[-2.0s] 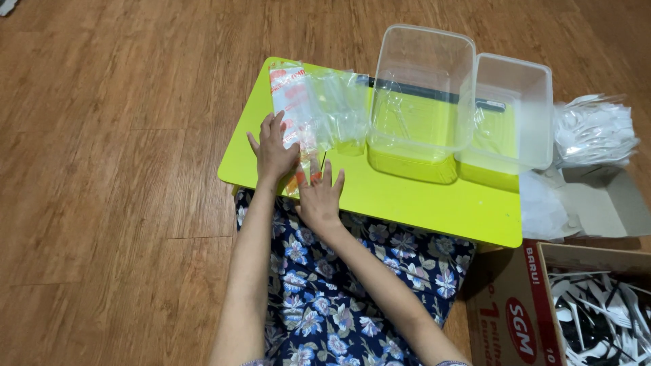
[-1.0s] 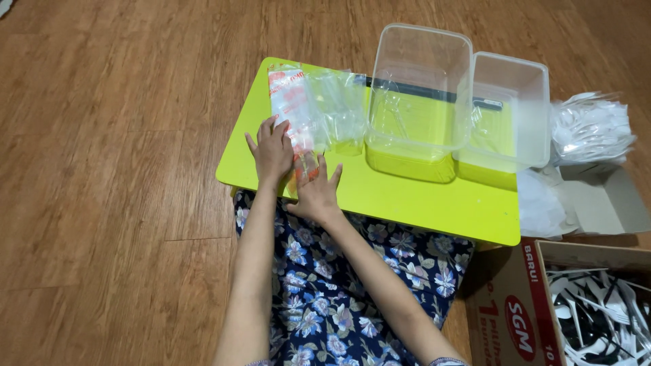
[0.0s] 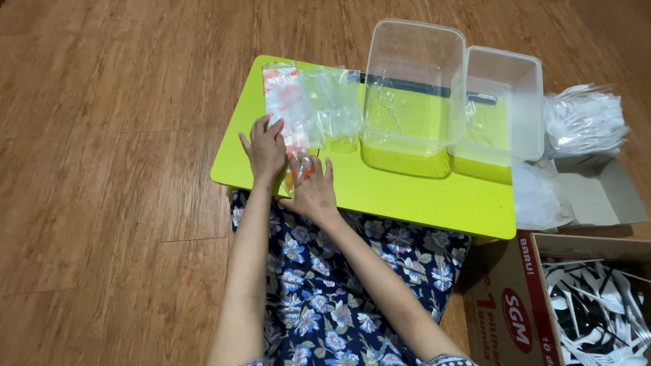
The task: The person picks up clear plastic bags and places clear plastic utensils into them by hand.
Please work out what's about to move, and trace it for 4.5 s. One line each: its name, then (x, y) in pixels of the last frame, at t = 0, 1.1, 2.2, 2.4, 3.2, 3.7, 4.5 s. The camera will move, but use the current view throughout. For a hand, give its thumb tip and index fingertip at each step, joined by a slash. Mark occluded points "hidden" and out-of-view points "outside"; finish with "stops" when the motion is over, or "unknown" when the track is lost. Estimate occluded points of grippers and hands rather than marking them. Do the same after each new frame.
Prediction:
small clear plastic bag: hidden hidden (332, 195) (357, 191) (425, 214) (421, 216) (425, 233)
left hand: (278, 136)/(283, 122) (284, 134)/(279, 121) (289, 133)/(279, 122) (287, 132)/(277, 120) (447, 191)/(447, 170) (442, 181)/(440, 179) (449, 205)/(441, 203)
right hand: (278, 203)/(292, 158) (284, 203)/(289, 165) (356, 203)/(353, 195) (394, 182)/(403, 174) (484, 152)/(499, 136) (477, 126)/(478, 122) (512, 155)/(518, 142)

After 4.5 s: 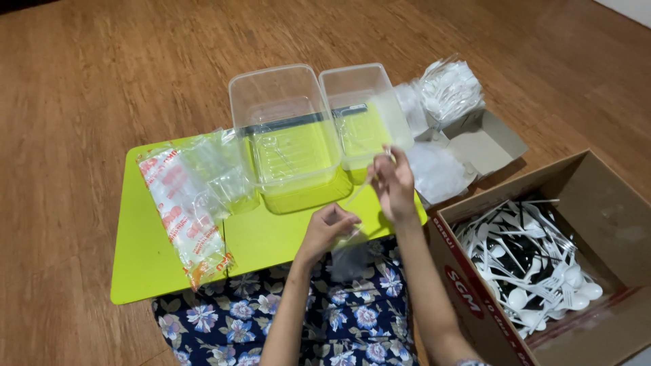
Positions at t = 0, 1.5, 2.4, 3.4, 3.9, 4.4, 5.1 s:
clear plastic fork: (374, 175) (380, 193) (383, 192) (355, 213) (345, 232) stops
left hand: (358, 221)/(352, 221) (362, 228)/(360, 222) (362, 225)/(360, 218) (356, 221)/(354, 208) (355, 214)/(353, 204) (349, 217)/(349, 207) (348, 210)/(349, 194)
right hand: (384, 159)/(386, 144) (392, 181)/(388, 179) (394, 181)/(391, 178) (354, 205)/(355, 183) (353, 205)/(356, 206) (280, 147)/(283, 141) (295, 137)/(295, 138)

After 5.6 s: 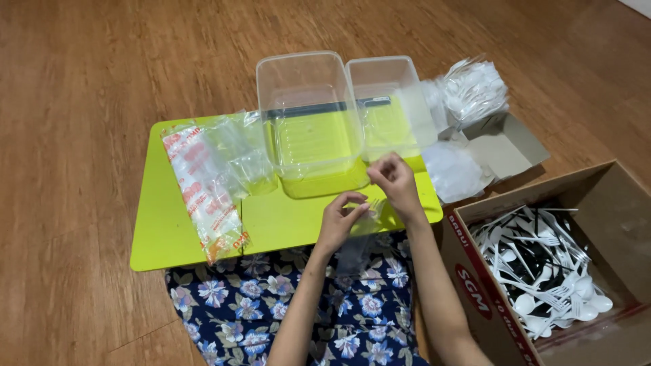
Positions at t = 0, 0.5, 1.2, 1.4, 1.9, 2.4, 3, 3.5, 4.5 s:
small clear plastic bag: (355, 241) (354, 243) (364, 248) stops
clear plastic fork: (365, 225) (367, 224) (371, 234) (370, 232) (368, 234) stops
clear plastic spoon: (392, 165) (397, 180) (391, 177) (394, 179) (397, 182) (398, 187) stops
right hand: (365, 169)/(373, 170) (379, 184)/(384, 182) (369, 194)/(372, 186) (379, 186)/(377, 183) (388, 183)/(385, 180) (389, 187)/(385, 186) (387, 185)/(385, 187) (384, 190)/(375, 192) (391, 189)/(385, 188)

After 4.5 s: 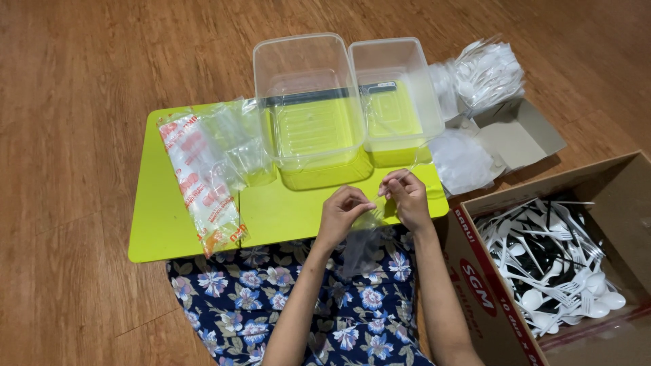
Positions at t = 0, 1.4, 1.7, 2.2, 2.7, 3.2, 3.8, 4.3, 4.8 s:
small clear plastic bag: (360, 242) (368, 249) (370, 249) (375, 246) (381, 232) (374, 223) (374, 221) (366, 209) (352, 208)
clear plastic fork: (366, 230) (369, 235) (370, 236) (372, 234) (378, 223) (375, 216) (377, 219) (371, 210) (357, 209)
clear plastic spoon: (399, 180) (384, 183) (371, 205) (371, 227) (378, 225) (377, 219) (378, 221) (372, 212) (357, 210)
left hand: (376, 205)/(368, 201) (374, 207)/(363, 187) (374, 204)/(362, 183) (372, 201)/(361, 185) (360, 192)/(354, 183) (349, 189)/(351, 188) (349, 189)/(340, 165) (339, 190)/(341, 181) (326, 188)/(332, 189)
right hand: (391, 179)/(386, 179) (387, 175)/(406, 147) (369, 191)/(366, 175) (364, 202)/(360, 191) (355, 221)/(348, 172) (362, 218)/(355, 179) (357, 217)/(352, 179) (368, 223)/(356, 168) (362, 223)/(348, 192)

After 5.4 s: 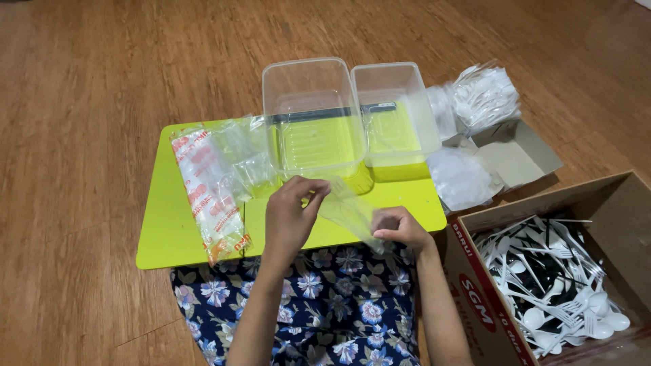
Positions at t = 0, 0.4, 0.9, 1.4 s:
small clear plastic bag: (353, 213) (346, 210) (339, 204) (334, 204)
clear plastic fork: (357, 215) (350, 212) (342, 205) (336, 205)
clear plastic spoon: (357, 217) (350, 213) (342, 206) (337, 206)
left hand: (329, 192)/(329, 188) (330, 196)/(329, 190) (320, 193)/(318, 187) (321, 209)/(306, 183)
right hand: (368, 238)/(370, 236) (360, 228)/(355, 204) (367, 220)/(361, 200) (358, 210)/(359, 192)

